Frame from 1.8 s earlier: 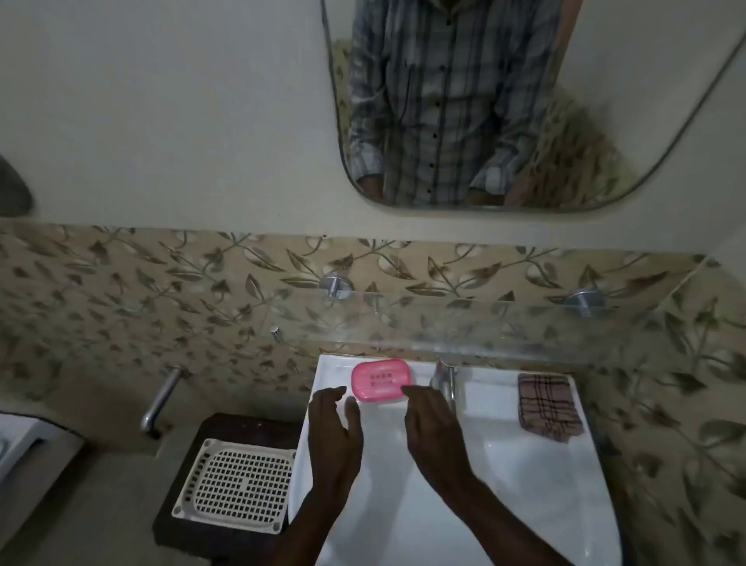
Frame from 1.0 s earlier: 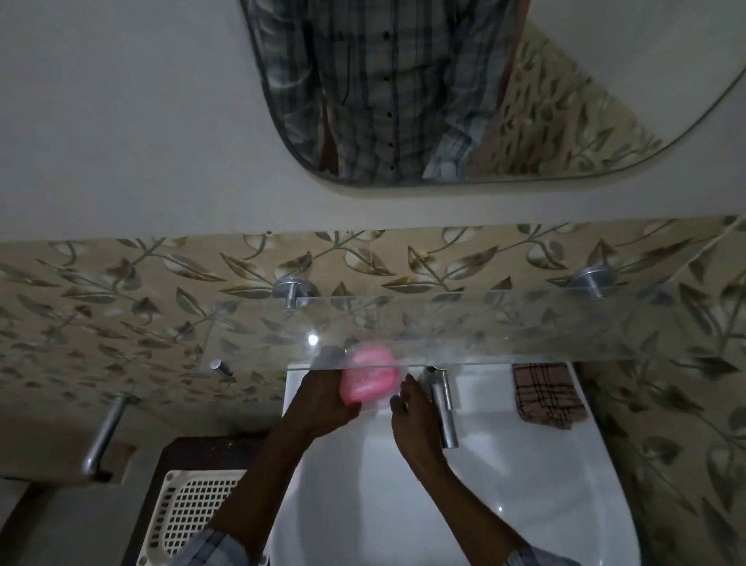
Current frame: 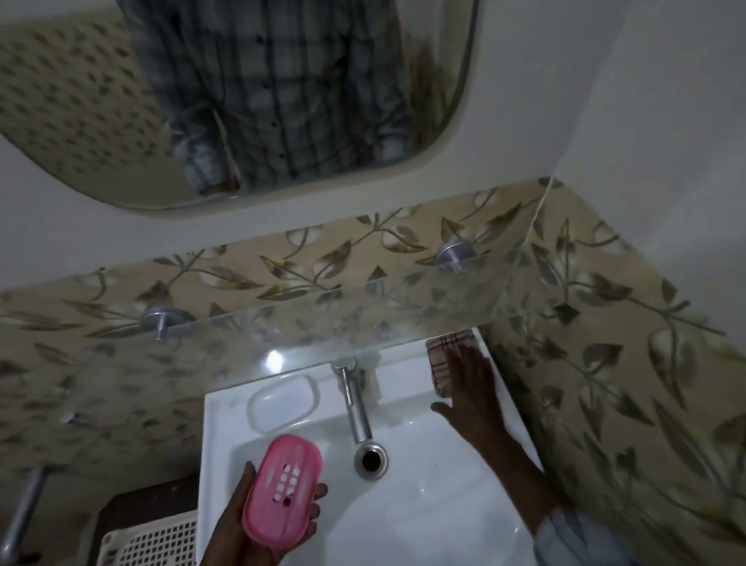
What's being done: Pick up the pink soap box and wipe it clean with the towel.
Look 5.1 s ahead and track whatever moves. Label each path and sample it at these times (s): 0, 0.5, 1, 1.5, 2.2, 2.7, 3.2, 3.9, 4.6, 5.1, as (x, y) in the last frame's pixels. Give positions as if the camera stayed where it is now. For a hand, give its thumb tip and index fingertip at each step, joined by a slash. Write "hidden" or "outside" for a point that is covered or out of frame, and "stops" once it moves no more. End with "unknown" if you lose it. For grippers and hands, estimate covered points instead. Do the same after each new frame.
pink soap box: (283, 490) (301, 464) (296, 494) (296, 497) (292, 498) (268, 487) (255, 478) (268, 466) (279, 481) (286, 483)
brown checked towel: (452, 359) (452, 379) (325, 505) (337, 473) (298, 502) (303, 495) (285, 471) (270, 483) (303, 446) (299, 458)
left hand: (274, 457)/(326, 464) (280, 443)/(323, 447) (288, 465)/(325, 469) (289, 462)/(323, 468) (290, 461)/(323, 466) (266, 457)/(306, 470) (248, 446)/(287, 461) (275, 427)/(311, 449) (271, 443)/(308, 452) (271, 446)/(309, 449)
right hand: (433, 412)/(452, 358) (458, 392)/(449, 375) (336, 508)/(309, 507) (342, 486)/(317, 488) (321, 500)/(290, 497) (317, 501)/(284, 505) (304, 489)/(274, 478) (290, 485)/(257, 470) (292, 447)/(289, 430) (296, 457)/(291, 438)

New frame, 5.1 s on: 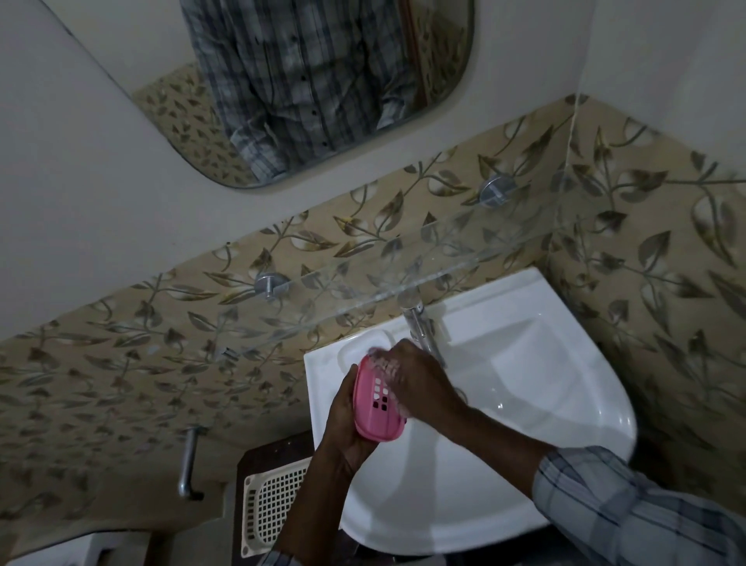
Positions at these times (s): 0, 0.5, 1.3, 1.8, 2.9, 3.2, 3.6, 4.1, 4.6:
pink soap box: (379, 398) (361, 392) (368, 388) (363, 398) (365, 405) (369, 390) (363, 371) (343, 387) (359, 394)
brown checked towel: (386, 371) (404, 413) (380, 411) (393, 366) (429, 363) (425, 361) (417, 363) (428, 367) (420, 357)
left hand: (362, 369)/(393, 373) (340, 367)/(376, 374) (372, 370)/(401, 376) (360, 364)/(389, 375) (340, 384)/(395, 380) (350, 365)/(394, 364) (329, 347)/(385, 351) (327, 360)/(372, 370) (343, 362)/(384, 379)
right hand: (383, 373)/(377, 360) (380, 390)/(385, 395) (406, 419)/(367, 418) (407, 376)/(376, 367) (435, 374)/(425, 356) (433, 399)/(428, 335) (427, 366)/(412, 341) (426, 366)/(429, 358) (410, 370)/(413, 348)

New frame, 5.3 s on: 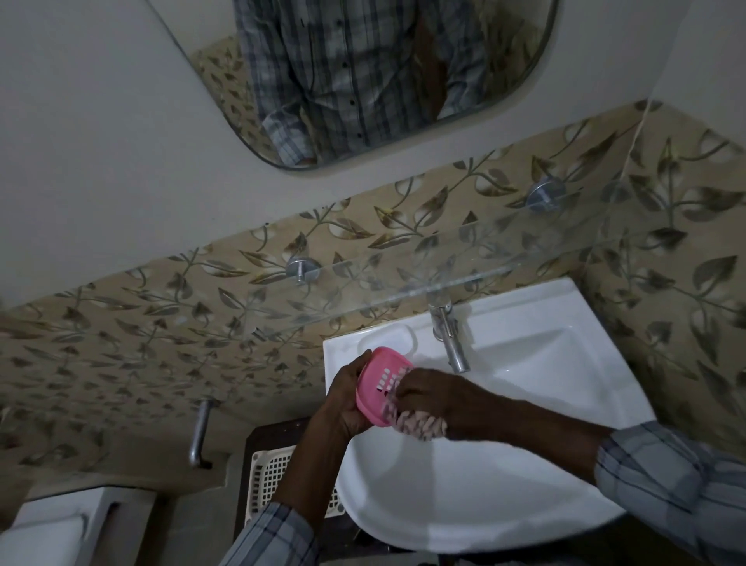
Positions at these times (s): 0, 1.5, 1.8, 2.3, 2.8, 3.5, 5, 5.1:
pink soap box: (382, 386) (399, 383) (391, 379) (382, 366) (386, 388) (386, 385) (397, 376) (394, 371)
brown checked towel: (414, 418) (393, 357) (428, 407) (390, 395) (399, 391) (398, 358) (402, 347) (396, 338)
left hand: (378, 355)/(409, 376) (370, 347)/(405, 351) (373, 345)/(405, 361) (369, 342)/(401, 360) (379, 349)/(416, 363) (374, 342)/(413, 367) (376, 341)/(403, 339) (368, 339)/(392, 333)
right hand: (430, 408)/(402, 394) (380, 351)/(381, 356) (423, 391)/(413, 392) (384, 390)/(380, 380) (400, 384)/(374, 371) (409, 352)/(384, 334) (392, 354)/(389, 331) (391, 340)/(394, 331)

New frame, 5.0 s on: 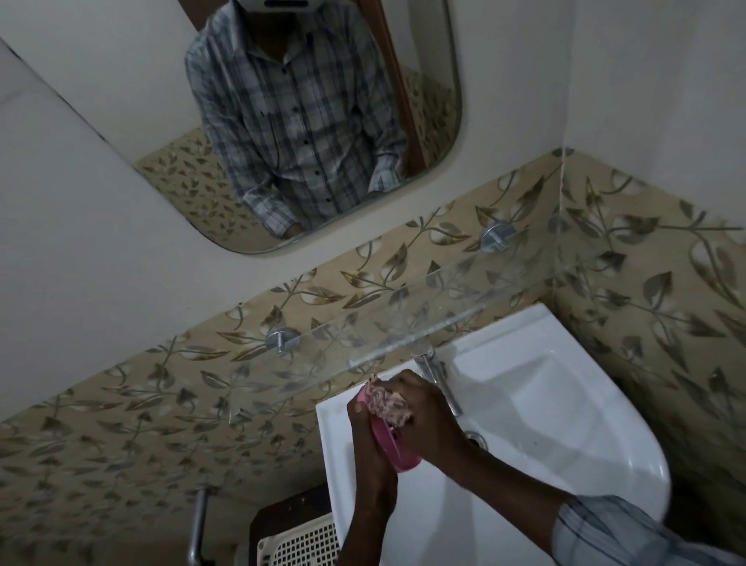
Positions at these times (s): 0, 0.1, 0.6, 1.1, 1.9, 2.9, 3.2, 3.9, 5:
pink soap box: (389, 434) (385, 429) (380, 422) (381, 423) (379, 440) (365, 442) (371, 436) (376, 413) (361, 414)
brown checked towel: (387, 404) (381, 395) (394, 402) (384, 434) (367, 424) (408, 401) (377, 404) (386, 441) (402, 434)
left hand: (362, 402)/(390, 393) (353, 401)/(379, 388) (354, 402)/(377, 388) (358, 416)/(389, 402) (351, 426)/(381, 414) (338, 421)/(376, 400) (345, 413)/(385, 397) (343, 408)/(382, 396) (363, 392)/(333, 408)
right hand: (378, 414)/(373, 389) (377, 398)/(378, 388) (385, 390)/(391, 395) (384, 430)/(375, 419) (377, 432)/(371, 428) (394, 391)/(391, 387) (388, 404)/(367, 389) (384, 449)/(379, 437) (381, 437)/(383, 424)

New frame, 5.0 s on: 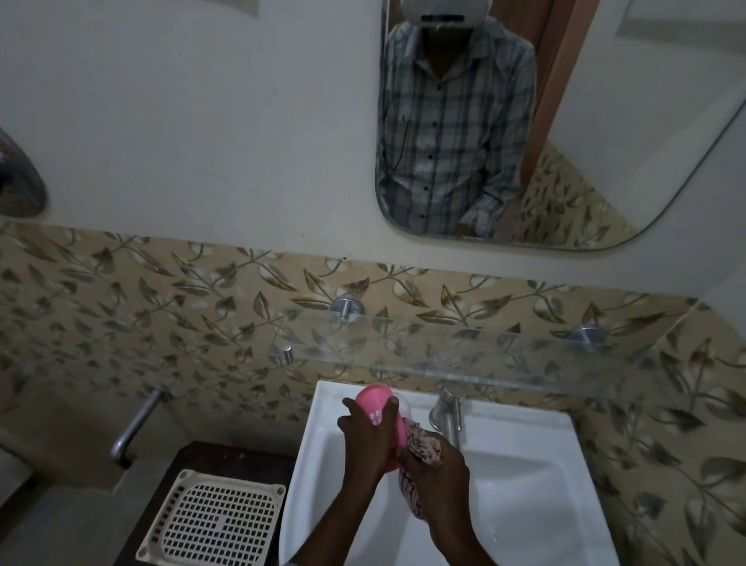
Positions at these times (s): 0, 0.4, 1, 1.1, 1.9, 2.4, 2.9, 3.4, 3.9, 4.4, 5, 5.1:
pink soap box: (382, 418) (378, 428) (380, 447) (376, 442) (386, 447) (393, 433) (391, 429) (382, 424) (391, 433) (397, 431) stops
brown checked towel: (418, 459) (422, 457) (402, 430) (399, 427) (395, 480) (396, 467) (412, 445) (399, 449) (428, 442) (400, 470) (400, 454) (398, 438)
left hand: (393, 399)/(349, 395) (367, 396)/(396, 413) (386, 415)/(409, 431) (384, 411)/(406, 426) (382, 416)/(408, 435) (379, 411)/(411, 423) (376, 406)/(401, 416) (375, 414)/(405, 419) (359, 390)/(414, 413) (378, 414)/(417, 421) (375, 419)/(411, 420) (383, 422)/(417, 424)
right hand: (396, 450)/(406, 439) (417, 445)/(410, 429) (418, 432)/(405, 430) (405, 445)/(392, 443) (414, 474)/(394, 472) (399, 489)/(392, 468) (394, 501)/(390, 475) (386, 457)/(395, 428) (427, 439)/(416, 434) (414, 474)/(400, 452) (388, 503)/(401, 468) (375, 459)/(387, 451)

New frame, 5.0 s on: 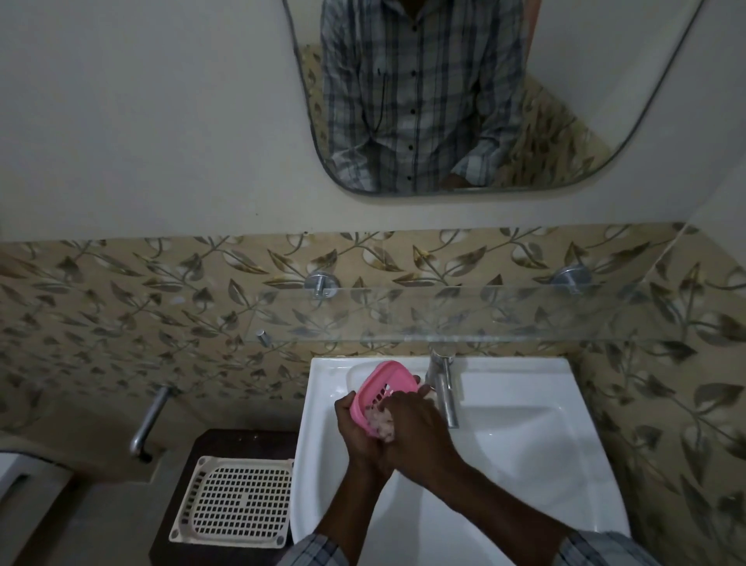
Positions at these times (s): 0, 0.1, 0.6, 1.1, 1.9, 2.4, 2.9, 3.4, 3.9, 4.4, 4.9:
pink soap box: (382, 396) (383, 394) (389, 378) (386, 388) (370, 409) (375, 406) (382, 415) (382, 388) (383, 410) (390, 393) (396, 403)
brown checked towel: (382, 421) (381, 406) (401, 416) (399, 412) (439, 386) (393, 409) (403, 413) (400, 404) (406, 379) (410, 408) (407, 410)
left hand: (362, 389)/(399, 385) (370, 391)/(405, 388) (364, 354)/(410, 369) (365, 368)/(403, 372) (344, 384)/(383, 388) (360, 377)/(411, 387) (383, 373)/(419, 396) (370, 372)/(412, 384) (372, 369)/(407, 385) (394, 378)/(399, 363) (381, 369)/(419, 390)
right hand: (370, 471)/(387, 434) (357, 429)/(373, 419) (402, 422)/(394, 403) (405, 427)/(394, 409) (421, 381)/(440, 363) (426, 463)/(393, 416) (414, 428)/(399, 429) (391, 378)/(381, 384) (414, 404)/(403, 406) (371, 393)/(395, 403) (403, 441)/(394, 413)

